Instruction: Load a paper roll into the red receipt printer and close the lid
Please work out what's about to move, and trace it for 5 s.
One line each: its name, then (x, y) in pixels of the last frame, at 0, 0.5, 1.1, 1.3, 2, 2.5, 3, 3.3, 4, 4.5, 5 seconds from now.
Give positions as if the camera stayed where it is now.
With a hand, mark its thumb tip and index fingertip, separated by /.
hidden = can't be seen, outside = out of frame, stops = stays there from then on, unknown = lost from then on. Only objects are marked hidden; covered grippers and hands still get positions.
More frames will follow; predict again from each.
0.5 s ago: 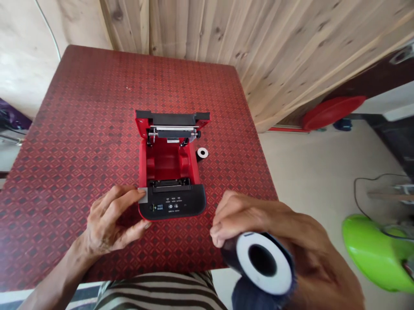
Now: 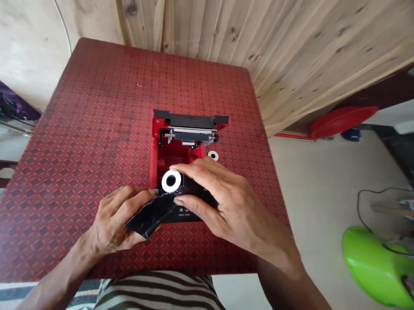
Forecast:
black paper roll with long loose tail: (178, 183) (179, 176) (179, 179) (176, 178) (180, 179) (203, 195) (177, 175) (173, 170) (174, 166) (173, 165) (181, 169)
left hand: (156, 221)/(155, 194) (156, 226)/(155, 194) (150, 213)/(151, 196) (151, 215)/(150, 201) (147, 220)/(152, 215) (176, 272)/(183, 246) (170, 255)/(182, 246) (157, 233)/(171, 224) (157, 230)/(169, 223) (133, 180)/(143, 168) (180, 133)/(177, 109)
right hand: (176, 195)/(169, 174) (177, 188)/(170, 168) (176, 191)/(172, 173) (172, 191)/(170, 171) (174, 201)/(178, 175) (209, 200)/(200, 177) (189, 178)/(179, 169) (183, 174)/(178, 174) (183, 167)/(175, 168) (189, 190)/(172, 183) (199, 196)/(189, 203)

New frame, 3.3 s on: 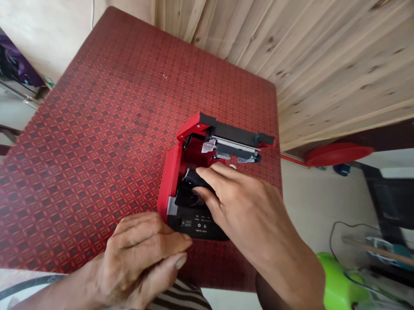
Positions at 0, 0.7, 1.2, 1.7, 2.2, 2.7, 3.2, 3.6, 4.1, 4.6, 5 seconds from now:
red receipt printer with black hinged lid: (197, 164) (197, 164) (197, 164) (207, 177) (205, 182) (206, 185) (214, 193) (214, 193) (210, 190) stops
left hand: (179, 252)/(197, 246) (179, 249)/(193, 243) (164, 189)/(183, 180) (238, 149)/(225, 114) (201, 253)/(207, 186) (191, 267)/(204, 187) (190, 265)/(207, 189) (173, 244)/(175, 209) (168, 232)/(171, 206) (165, 230)/(164, 205) (165, 227)/(171, 204)
right hand: (203, 183)/(196, 183) (200, 175)/(191, 174) (216, 207)/(198, 195) (225, 216)/(212, 221) (227, 231)/(208, 216) (224, 235)/(219, 231) (243, 250)/(264, 228) (247, 228)/(246, 210) (237, 235)/(241, 213) (235, 241)/(249, 216) (239, 232)/(246, 212)

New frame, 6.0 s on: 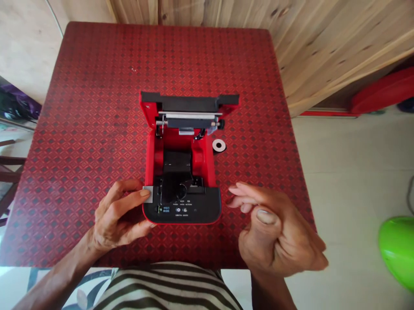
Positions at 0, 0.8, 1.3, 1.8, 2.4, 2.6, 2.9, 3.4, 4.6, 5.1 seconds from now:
black paper roll with white end: (219, 146) (219, 146) (219, 146) (219, 146) (219, 146) (219, 146) (218, 148) hidden (174, 164) (175, 163)
black paper roll with long loose tail: (177, 163) (169, 162) (169, 154) hidden (227, 204) stops
left hand: (154, 217)/(149, 191) (148, 217)/(148, 197) (148, 213)/(147, 194) (150, 209)/(145, 192) (152, 211)/(146, 188) (151, 210)/(147, 190) (150, 211)/(144, 190) (150, 213)/(145, 191) (150, 217)/(149, 195) (137, 194)/(128, 161)
right hand: (252, 201)/(241, 182) (180, 154)/(171, 151) (180, 155)/(173, 151) (267, 229)/(260, 202) (224, 210)/(219, 194) (235, 189)/(234, 167) (212, 155)/(210, 140) (260, 219)/(238, 185) (180, 161)/(174, 164) (180, 203)/(170, 197)

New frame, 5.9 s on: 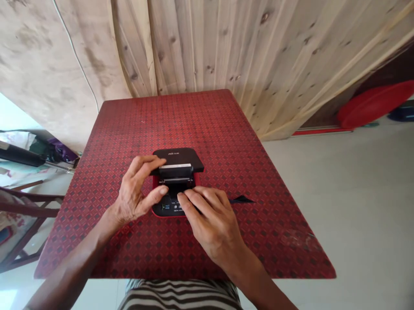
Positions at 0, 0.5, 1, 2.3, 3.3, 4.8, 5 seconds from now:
left hand: (165, 189)/(165, 162) (174, 232)/(169, 181) (168, 224)/(160, 182) (162, 214)/(154, 198) stops
right hand: (186, 202)/(177, 197) (186, 200)/(177, 196) (216, 198)/(210, 191) (233, 178)/(226, 175) (174, 171)/(170, 173) (227, 180)/(230, 180) (222, 217)/(226, 220)

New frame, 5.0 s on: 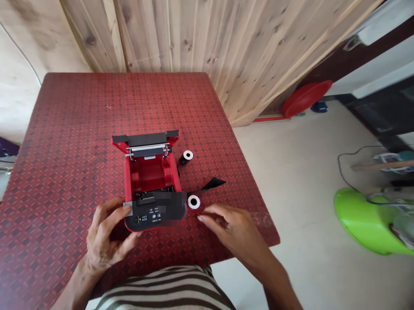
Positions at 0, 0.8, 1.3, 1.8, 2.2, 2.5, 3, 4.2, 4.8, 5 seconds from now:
black paper roll with long loose tail: (193, 201) (248, 239) (158, 199) (152, 176) (155, 178) (152, 177) (148, 180) hidden hidden hidden
left hand: (137, 221)/(129, 207) (138, 225)/(129, 208) (134, 230)/(131, 208) (137, 228)/(133, 209) (137, 228)/(133, 208) (137, 229)/(133, 208) (127, 231)/(119, 201) (139, 222)/(146, 181) (149, 245)/(147, 186) (149, 251)/(148, 187)
right hand: (202, 214)/(205, 216) (221, 246)/(216, 228) (157, 209)/(150, 199) (154, 179)/(150, 175) (154, 178)/(153, 179) (152, 179)/(146, 179) (152, 208)/(143, 208) (170, 213)/(156, 214) (163, 215)/(159, 212) (165, 221)/(160, 213)

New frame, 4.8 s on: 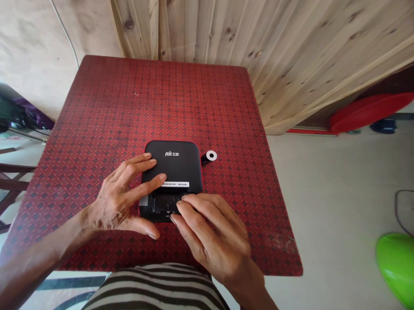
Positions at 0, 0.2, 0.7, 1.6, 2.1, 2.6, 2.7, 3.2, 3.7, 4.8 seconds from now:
black paper roll with long loose tail: hidden hidden hidden hidden (169, 171) (169, 171) (164, 173) (164, 169) (235, 203) (202, 192)
left hand: (159, 238)/(166, 179) (157, 244)/(166, 180) (138, 236)/(129, 195) (152, 222)/(145, 195) (153, 224)/(146, 199) (146, 223)/(142, 199) (146, 221)/(142, 198) (147, 219)/(142, 196) (147, 224)/(143, 195) (148, 227)/(143, 193)
right hand: (178, 212)/(174, 208) (179, 218)/(176, 210) (214, 215)/(211, 212) (205, 205)/(202, 208) (220, 204)/(217, 203) (175, 170)/(165, 169) (169, 170)/(163, 168) (167, 174)/(165, 171) (228, 208)/(235, 199) (201, 196)/(199, 186)

